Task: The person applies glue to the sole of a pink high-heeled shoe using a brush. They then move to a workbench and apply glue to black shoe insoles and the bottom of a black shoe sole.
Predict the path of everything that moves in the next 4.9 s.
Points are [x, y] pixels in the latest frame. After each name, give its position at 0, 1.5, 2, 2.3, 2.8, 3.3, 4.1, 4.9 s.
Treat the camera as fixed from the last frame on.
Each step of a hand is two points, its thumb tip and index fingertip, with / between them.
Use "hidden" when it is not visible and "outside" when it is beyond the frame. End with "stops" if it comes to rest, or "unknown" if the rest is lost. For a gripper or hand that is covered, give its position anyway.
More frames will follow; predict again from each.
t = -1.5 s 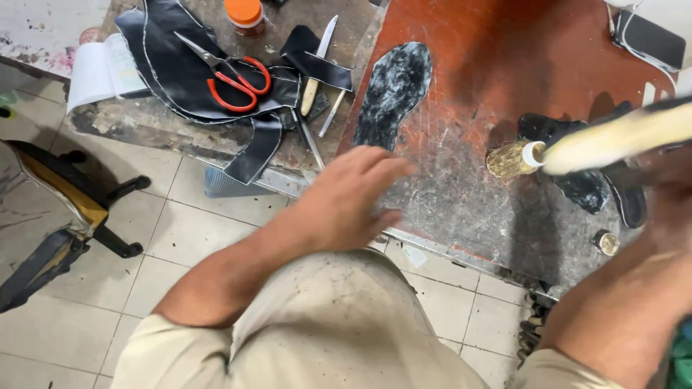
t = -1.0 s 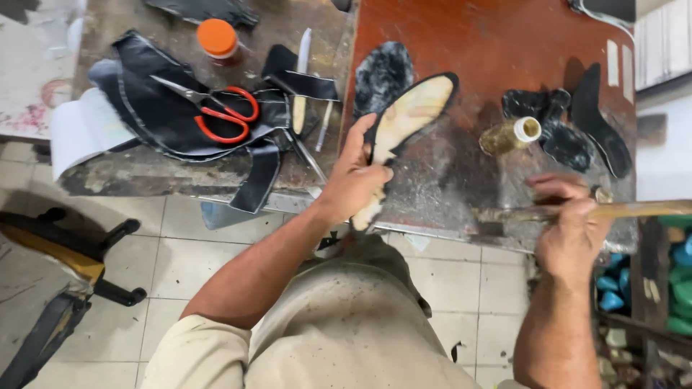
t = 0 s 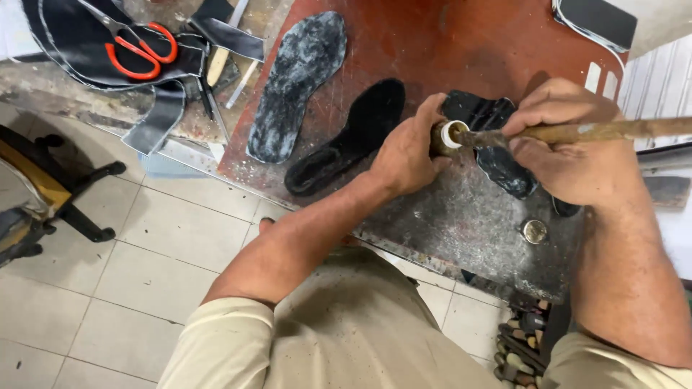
black insole with cream underside: [351, 137] [351, 137] [360, 171] [328, 238] [298, 267] [310, 304] [341, 346] [292, 299]
long wooden glue brush: [584, 132] hidden [534, 257] [451, 264] [404, 290] [459, 366] outside outside
glue bottle with white neck: [446, 137] [460, 161] stops
left hand: [445, 164]/[441, 97] [406, 166]/[434, 122] [382, 146]/[368, 130] [332, 214]/[357, 189] [285, 286]/[328, 221] [303, 352]/[346, 285] outside/[383, 322] [258, 353]/[320, 280]

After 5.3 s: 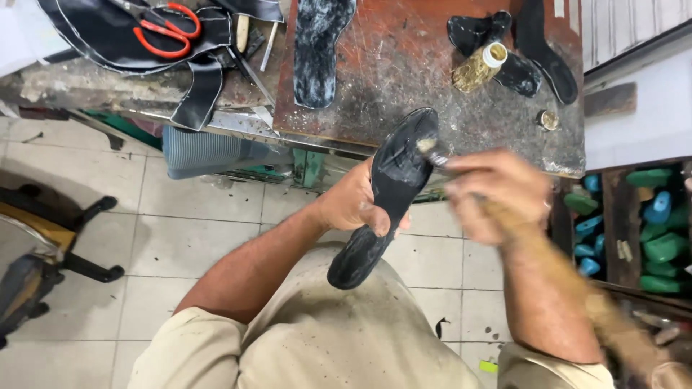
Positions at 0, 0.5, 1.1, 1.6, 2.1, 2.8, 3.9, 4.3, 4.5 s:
black insole with cream underside: [387, 197] [389, 214] [386, 221] [389, 221] [398, 221] [404, 83] [402, 72] [402, 72] [400, 83]
long wooden glue brush: [551, 265] [575, 191] [543, 186] [562, 198] [580, 185] [657, 94] [645, 29] [656, 66] [662, 87]
glue bottle with white neck: [479, 68] [479, 68] [479, 68] [479, 68] [479, 68] [479, 68] [494, 62] [488, 67] [488, 67]
left hand: [396, 238]/[416, 188] [400, 252]/[417, 215] [404, 256]/[415, 189] [403, 254]/[408, 233] [411, 250]/[413, 243] [433, 88]/[393, 7] [486, 82]/[488, 7] [430, 132]/[405, 74] [406, 148]/[384, 106]
right hand: [452, 182]/[457, 194] [479, 138]/[497, 165] [465, 162]/[472, 166] [476, 190]/[483, 191] [515, 172]/[523, 171] [603, 84]/[597, 78] [584, 27]/[588, 30] unknown

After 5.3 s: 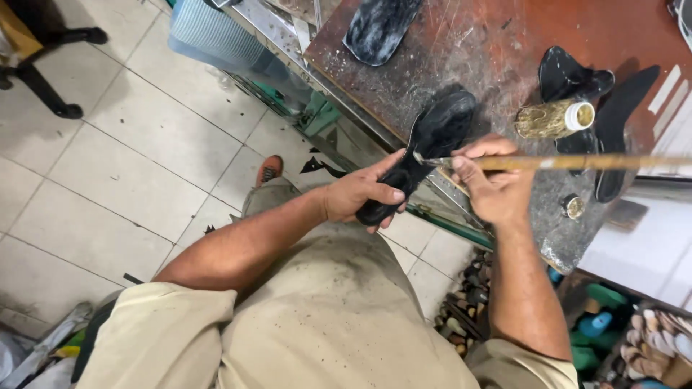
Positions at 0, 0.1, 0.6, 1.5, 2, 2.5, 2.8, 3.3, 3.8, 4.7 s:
black insole with cream underside: [419, 155] [419, 157] [417, 163] [418, 163] [418, 164] [422, 163] [413, 167] [409, 182] [410, 171] [401, 156]
long wooden glue brush: [562, 162] [569, 140] [561, 107] [555, 200] [553, 207] [521, 223] [531, 229] [545, 214] [577, 231] [611, 229]
left hand: [399, 197]/[408, 150] [398, 197]/[404, 150] [393, 191]/[403, 155] [379, 192]/[401, 152] [381, 190]/[401, 151] [369, 166]/[409, 160] [372, 164]/[410, 158] [424, 215]/[422, 154] [417, 205]/[437, 132] [385, 185]/[415, 157]
right hand: [460, 148]/[473, 149] [471, 126]/[486, 127] [456, 121]/[471, 118] [487, 174]/[490, 173] [471, 178]/[471, 181] [435, 178]/[448, 180] [464, 148]/[477, 156] [453, 166]/[468, 170] [498, 169]/[515, 173] [505, 196]/[520, 192]

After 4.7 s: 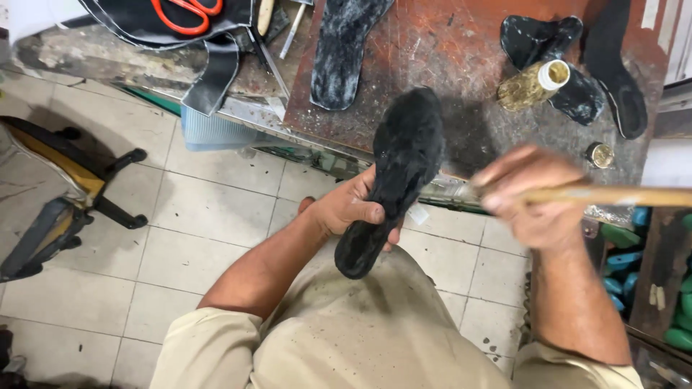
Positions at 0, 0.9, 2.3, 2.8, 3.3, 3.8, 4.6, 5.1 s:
black insole with cream underside: [394, 182] [403, 172] [409, 179] [403, 182] [394, 181] [415, 88] [419, 81] [419, 81]
long wooden glue brush: [595, 196] [556, 205] [552, 224] [614, 178] [659, 168] outside [677, 6] [659, 100]
glue bottle with white neck: [532, 85] [532, 85] [532, 85] [532, 85] [532, 85] [532, 85] [538, 85] [541, 68]
left hand: [382, 217]/[404, 179] [383, 210]/[415, 163] [425, 217]/[409, 144] [407, 213]/[410, 153] [409, 199]/[407, 177] [470, 100]/[425, 24] [534, 110]/[538, 38] [514, 113]/[537, 26]
right hand: [488, 194]/[499, 187] [510, 211]/[483, 205] [460, 170]/[466, 175] [538, 140]/[551, 143] [532, 164]/[550, 156] [659, 70]/[647, 68] [589, 50]/[585, 52] [678, 79]/[638, 89]

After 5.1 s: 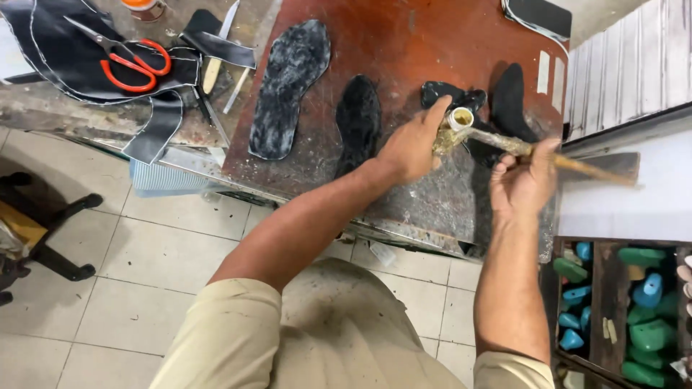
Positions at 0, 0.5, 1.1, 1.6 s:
long wooden glue brush: [546, 157] [505, 155] [451, 152] [433, 130]
glue bottle with white neck: [452, 129] [449, 142] stops
left hand: [437, 166]/[445, 95] [360, 133]/[368, 97] [339, 221]/[325, 182] [342, 223]/[315, 178]
right hand: [555, 141]/[531, 147] [569, 199]/[571, 184] [373, 181]/[385, 174] [363, 157]/[361, 163]

